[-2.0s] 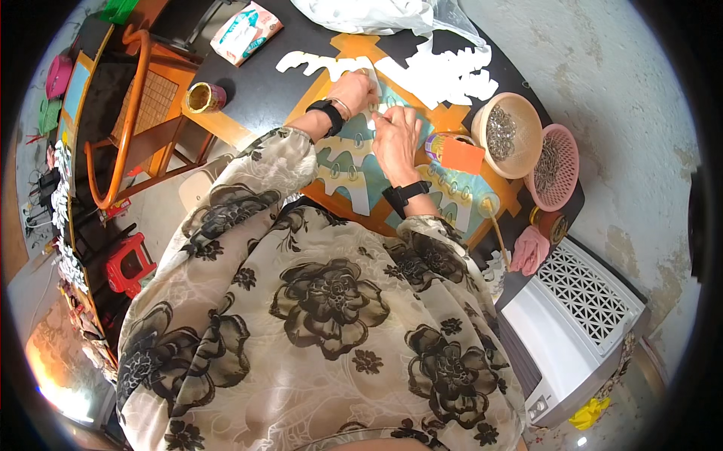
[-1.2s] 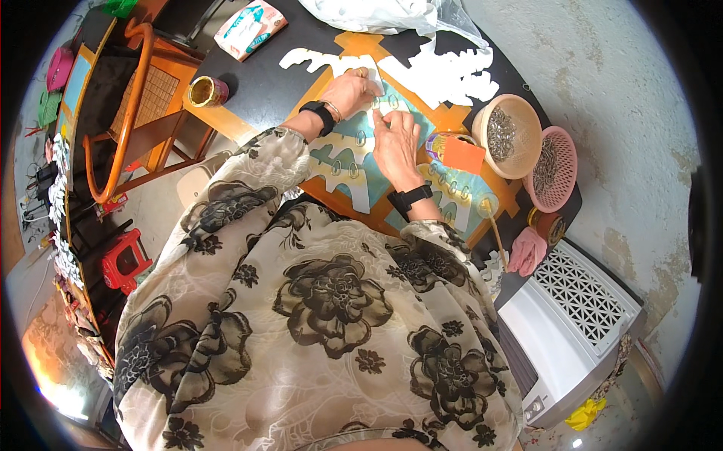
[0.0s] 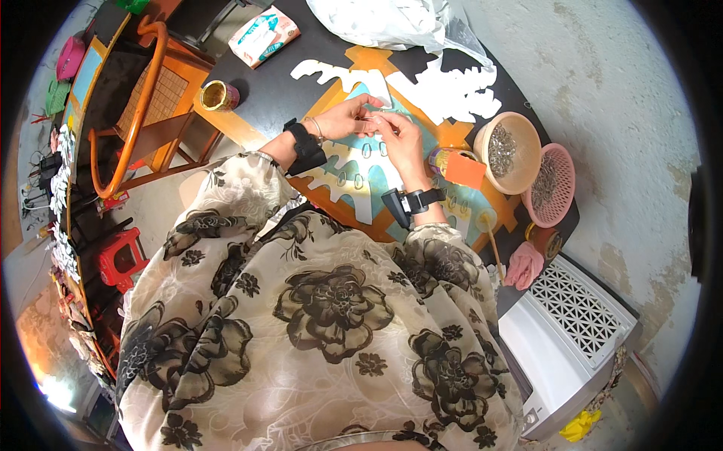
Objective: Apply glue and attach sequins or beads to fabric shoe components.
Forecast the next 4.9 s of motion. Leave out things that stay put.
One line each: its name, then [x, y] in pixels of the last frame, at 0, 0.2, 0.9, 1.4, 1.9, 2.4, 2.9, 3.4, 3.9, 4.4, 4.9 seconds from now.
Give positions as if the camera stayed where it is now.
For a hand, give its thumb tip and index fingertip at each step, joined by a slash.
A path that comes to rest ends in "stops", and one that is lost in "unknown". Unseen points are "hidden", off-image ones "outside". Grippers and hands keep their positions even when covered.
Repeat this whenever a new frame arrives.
oval metal ring: hidden hidden [373, 101] [365, 59] stops
left hand: [375, 126]/[384, 108] [373, 122]/[379, 101] [363, 97]/[372, 95] [364, 48]/[363, 49] [370, 44]/[368, 43] [363, 43]/[363, 40] [363, 42]/[364, 39] [357, 34]/[363, 35] [348, 40]/[352, 39] [346, 41]/[339, 40] [355, 56]/[355, 52]
right hand: [376, 120]/[374, 117] [374, 114]/[372, 113] [383, 98]/[380, 98] [382, 78]/[383, 63] [377, 73]/[376, 54] [370, 69]/[366, 54] [368, 66]/[367, 52] [369, 66]/[371, 56] [366, 69]/[370, 58] [366, 67]/[370, 59] [359, 57]/[363, 54]

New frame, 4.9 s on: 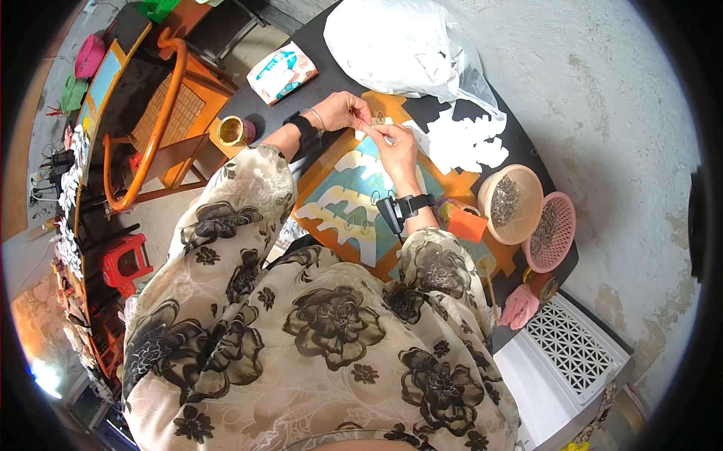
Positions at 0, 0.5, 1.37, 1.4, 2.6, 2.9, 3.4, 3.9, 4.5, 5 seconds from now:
left hand: [368, 129]/[367, 124] [364, 113]/[365, 113] [362, 109]/[362, 106] [362, 109]/[361, 106] [364, 107]/[364, 106] [356, 100]/[365, 98] [359, 117]/[370, 112] [363, 123]/[368, 118] [362, 114]/[368, 112] [301, 224]/[310, 222]
right hand: [371, 133]/[374, 129] [371, 131]/[375, 124] [364, 138]/[360, 126] [364, 138]/[360, 126] [362, 138]/[363, 126] [360, 139]/[362, 129] [362, 144]/[364, 132] [367, 158]/[368, 146] [385, 209]/[385, 198] [377, 299]/[367, 303]

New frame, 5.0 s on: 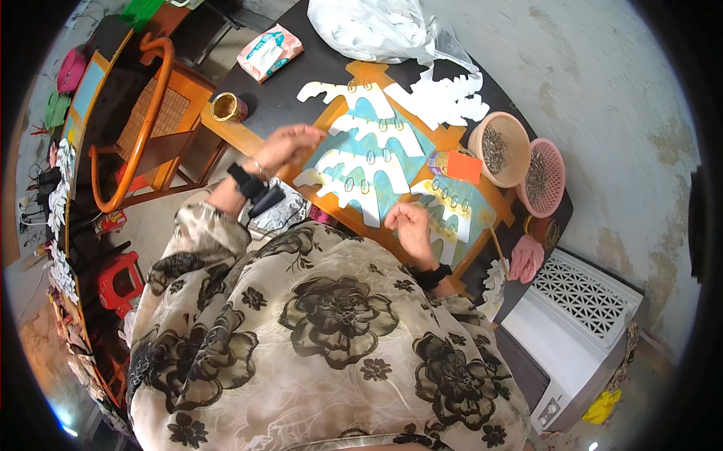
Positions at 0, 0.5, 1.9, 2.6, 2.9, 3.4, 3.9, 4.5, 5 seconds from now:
wooden glue brush: [497, 246] [497, 246] [497, 246] [506, 247] [542, 261] [527, 250] [535, 215] [440, 133] [429, 148]
left hand: [317, 138]/[324, 138] [350, 256]/[360, 251] [529, 290]/[532, 282] [518, 242]/[531, 231] [512, 246]/[529, 230] [471, 277]/[478, 262] [485, 224]/[488, 199] [349, 150]/[359, 130] [312, 143]/[320, 127]
right hand: [399, 217]/[390, 220] [414, 274]/[409, 272] [573, 250]/[567, 244] [526, 268]/[529, 264] [557, 297]/[560, 287] [543, 288]/[547, 271] [562, 255]/[557, 244] [439, 148]/[436, 137] [409, 149]/[407, 136]

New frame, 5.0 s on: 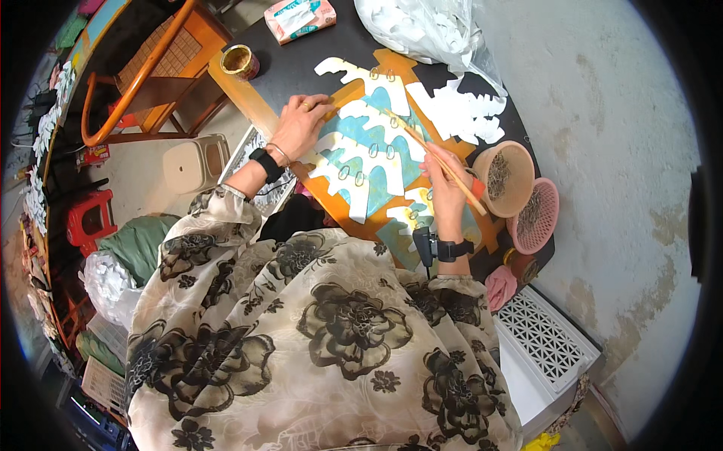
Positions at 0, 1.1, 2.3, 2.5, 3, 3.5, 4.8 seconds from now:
wooden glue brush: [436, 160] [410, 111] [430, 210] [427, 225] [409, 210] [403, 217] [401, 216]
left hand: [321, 121]/[334, 106] [346, 98]/[371, 85] [341, 91]/[345, 78] [327, 102]/[333, 91] [353, 151]/[372, 142] [351, 154]/[372, 144] [350, 156]/[370, 144]
right hand: [427, 156]/[429, 142] [406, 114]/[399, 102] [423, 201]/[419, 192] [422, 216]/[418, 207] [409, 203]/[400, 196] [402, 213]/[399, 216] [399, 212]/[398, 213]

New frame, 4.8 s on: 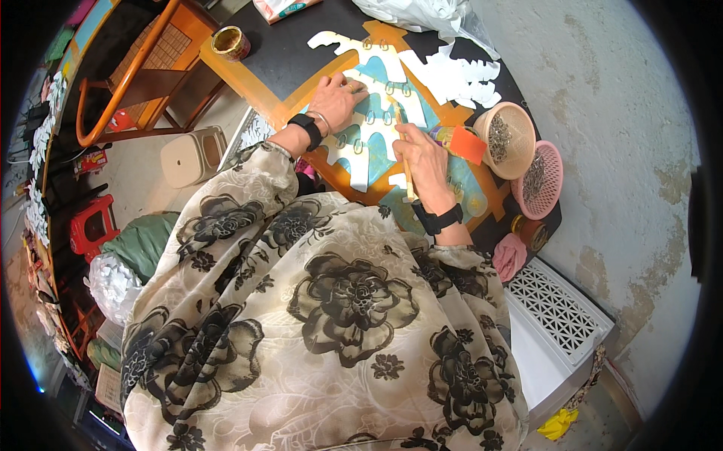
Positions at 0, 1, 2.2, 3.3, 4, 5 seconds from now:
wooden glue brush: [403, 153] [517, 279] hidden [520, 317] stops
left hand: [347, 107]/[366, 94] [372, 111]/[377, 107] [459, 303]/[478, 271] [431, 241]/[432, 233] [418, 249]/[418, 243] [416, 251]/[416, 245]
right hand: [402, 155]/[401, 156] [512, 270]/[516, 259] [520, 264]/[504, 227] [512, 179]/[521, 166] [519, 182]/[520, 178] [528, 186]/[532, 179]

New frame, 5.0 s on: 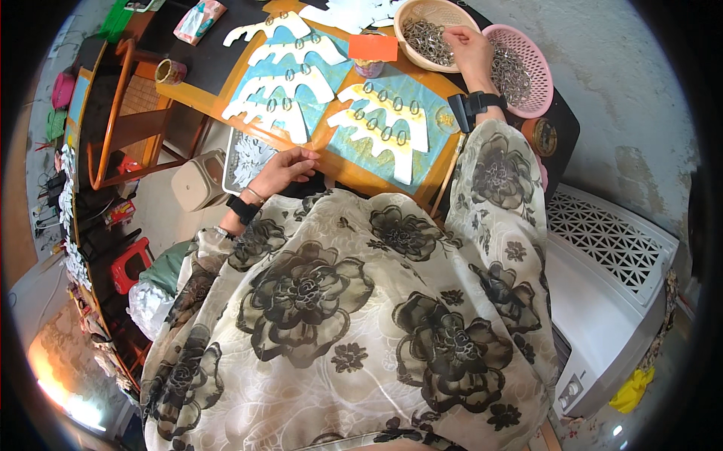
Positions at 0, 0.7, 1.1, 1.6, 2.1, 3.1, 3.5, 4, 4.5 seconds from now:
small bunch of metal rings: hidden hidden hidden hidden hidden [430, 33] [395, 6] [205, 105] [157, 109]
left hand: [309, 161]/[316, 158] [319, 125]/[325, 116] [311, 140]/[317, 128] [311, 141]/[320, 125] [311, 119]/[309, 108] [286, 141]/[294, 133] [286, 55]/[326, 69] [212, 76]/[229, 77] [162, 82]/[177, 86]
right hand: [447, 35]/[449, 26] [374, 99]/[378, 92] [381, 96]/[380, 91] [399, 86]/[398, 79] [425, 40]/[420, 32] [428, 38]/[427, 32] [400, 18]/[397, 8] [210, 111]/[200, 102] [148, 107]/[147, 102]

